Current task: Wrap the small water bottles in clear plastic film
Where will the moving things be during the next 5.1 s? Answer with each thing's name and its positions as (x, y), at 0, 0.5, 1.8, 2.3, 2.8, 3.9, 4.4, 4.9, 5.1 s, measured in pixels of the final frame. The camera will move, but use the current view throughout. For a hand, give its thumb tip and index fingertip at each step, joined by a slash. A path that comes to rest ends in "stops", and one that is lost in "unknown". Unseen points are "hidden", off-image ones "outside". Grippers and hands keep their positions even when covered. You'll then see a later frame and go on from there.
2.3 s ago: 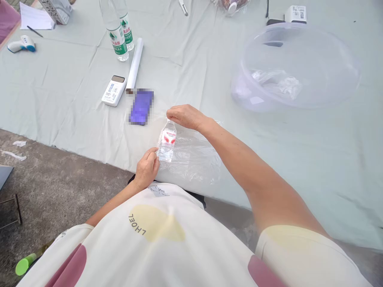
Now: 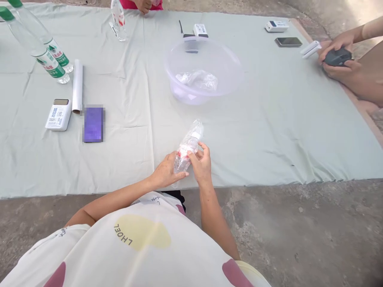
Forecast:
small water bottle with red label: (188, 149) (166, 145) (144, 69) (142, 19) stops
clear plastic film sheet: (189, 146) (171, 141) (147, 71) (142, 17) stops
clear plastic film sheet: hidden hidden hidden hidden hidden (145, 141) (155, 148) stops
left hand: (187, 172)/(181, 153) (152, 169)/(152, 144) (148, 145)/(156, 145) (149, 145)/(157, 145) (149, 145)/(156, 145) (144, 139)/(137, 142) (150, 143)/(145, 147) stops
right hand: (189, 150)/(197, 142) (204, 124)/(195, 117) (131, 51)/(137, 41) (173, 48)/(180, 52) unknown

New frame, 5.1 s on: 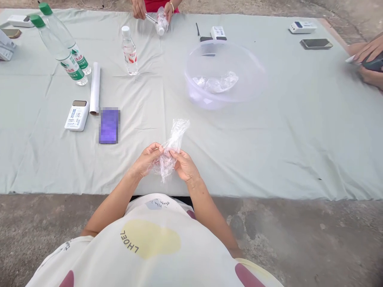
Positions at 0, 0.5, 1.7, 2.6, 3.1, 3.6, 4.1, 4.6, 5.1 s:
small water bottle with red label: (130, 52) (130, 52) (130, 52) (130, 52) (130, 55) (175, 130) (150, 147) stops
clear plastic film sheet: (170, 151) (164, 147) (167, 145) (168, 148) (166, 154) (162, 150) (170, 149) (170, 147) (162, 157)
left hand: (165, 148)/(160, 152) (143, 145)/(137, 149) (153, 164)/(147, 139) (156, 169)/(150, 143) (159, 171)/(151, 143) (156, 167)/(149, 139) (153, 169)/(146, 138) (138, 167)/(137, 165) (143, 172)/(141, 173)
right hand: (173, 148)/(169, 151) (184, 144)/(190, 144) (183, 143)/(181, 145) (166, 104)/(170, 97) (128, 67)/(133, 57) (179, 116)/(167, 131) (145, 143)/(153, 146) (140, 147)/(151, 148) (140, 129)/(140, 125)

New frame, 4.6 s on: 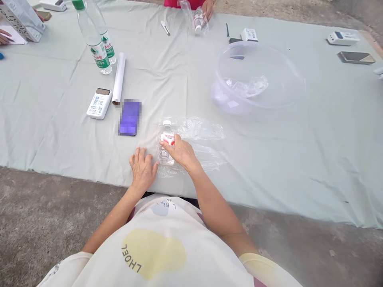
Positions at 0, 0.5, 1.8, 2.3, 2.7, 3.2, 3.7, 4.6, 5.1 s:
small water bottle with red label: (168, 143) (166, 145) (202, 169) (214, 167) (206, 165) (196, 156) (235, 149) (164, 149) (161, 144)
clear plastic film sheet: (191, 146) (181, 155) (192, 150) (184, 153) (179, 160) (180, 155) (187, 151) (184, 144) (181, 144)
left hand: (155, 162)/(152, 160) (158, 167)/(156, 168) (169, 166)/(168, 170) (146, 158)/(142, 161) (151, 169)/(149, 169) (177, 171)/(181, 179) (164, 167)/(169, 141) (145, 159)/(142, 152) (141, 159)/(142, 160)
right hand: (161, 141)/(170, 144) (161, 123)/(161, 119) (205, 155)/(209, 144) (219, 156)/(220, 145) (204, 155)/(196, 144) (192, 149)/(187, 137) (233, 142)/(236, 126) (159, 141)/(160, 128) (156, 135)/(162, 125)

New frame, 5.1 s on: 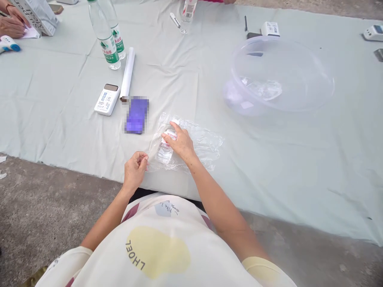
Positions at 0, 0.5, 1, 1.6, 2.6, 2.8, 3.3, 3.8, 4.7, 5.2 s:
small water bottle with red label: (168, 143) (170, 140) (170, 140) (181, 144) (185, 148) (183, 149) (187, 152) (178, 128) (196, 152) (209, 166)
clear plastic film sheet: (189, 145) (190, 145) (192, 150) (195, 157) (194, 164) (196, 163) (195, 170) (182, 145) (195, 153) (209, 166)
left hand: (147, 158)/(148, 159) (165, 157)/(162, 158) (165, 158)/(165, 160) (180, 167)/(183, 174) (177, 174)/(179, 179) (176, 173)/(179, 179) (182, 166)/(177, 150) (169, 143)/(173, 129) (197, 187)/(205, 181) (200, 185)/(196, 170)
right hand: (163, 134)/(170, 124) (186, 151)/(185, 143) (193, 190)/(182, 188) (188, 130)/(178, 125) (207, 140)/(200, 142) (217, 126)/(206, 121) (204, 141)/(189, 136) (194, 127)/(183, 115) (205, 133)/(200, 127) (225, 150)/(227, 146)

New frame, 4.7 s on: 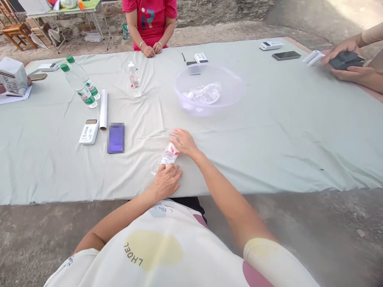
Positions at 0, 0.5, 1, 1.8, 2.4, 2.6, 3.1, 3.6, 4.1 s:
small water bottle with red label: (135, 81) (135, 81) (135, 81) (135, 81) (135, 81) (134, 82) (147, 127) stops
small water bottle with red label: (170, 155) (182, 164) (175, 148) (154, 78) (151, 54) stops
clear plastic film sheet: (169, 156) (182, 164) (175, 148) (154, 79) (150, 54) stops
clear plastic film sheet: hidden hidden hidden hidden hidden hidden hidden (199, 97) (186, 115)
left hand: (179, 185)/(184, 178) (181, 182)/(176, 171) (156, 145)/(167, 149) (169, 154)/(177, 155) (170, 155)/(177, 155) (169, 156)/(176, 156) (170, 155)/(176, 155) (171, 156)/(177, 157) (164, 143)/(178, 148)
right hand: (172, 139)/(169, 136) (187, 147)/(191, 144) (185, 134)/(184, 126) (149, 67)/(155, 64) (136, 67)/(132, 51) (131, 82)/(128, 72) (146, 125)/(145, 123) (197, 103)/(199, 101) (192, 142)/(184, 136)

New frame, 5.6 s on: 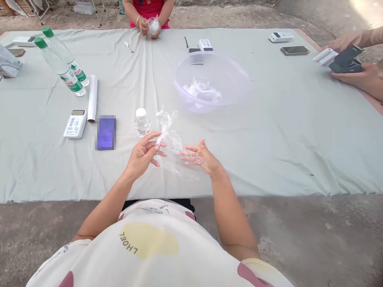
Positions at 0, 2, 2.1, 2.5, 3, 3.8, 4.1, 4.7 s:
small water bottle with red label: (142, 123) (152, 107) (152, 107) (152, 161) (147, 159) (147, 159) (151, 159) (161, 154)
clear plastic film sheet: (171, 143) (163, 159) (164, 159) (168, 154) (168, 154) (166, 158) (172, 159) (179, 157)
left hand: (161, 146)/(161, 134) (153, 182)/(150, 147) (153, 182)/(150, 147) (152, 182)/(148, 146) (140, 174)/(135, 170) (139, 175)/(140, 179) (151, 176)/(148, 178) (162, 175)/(168, 177)

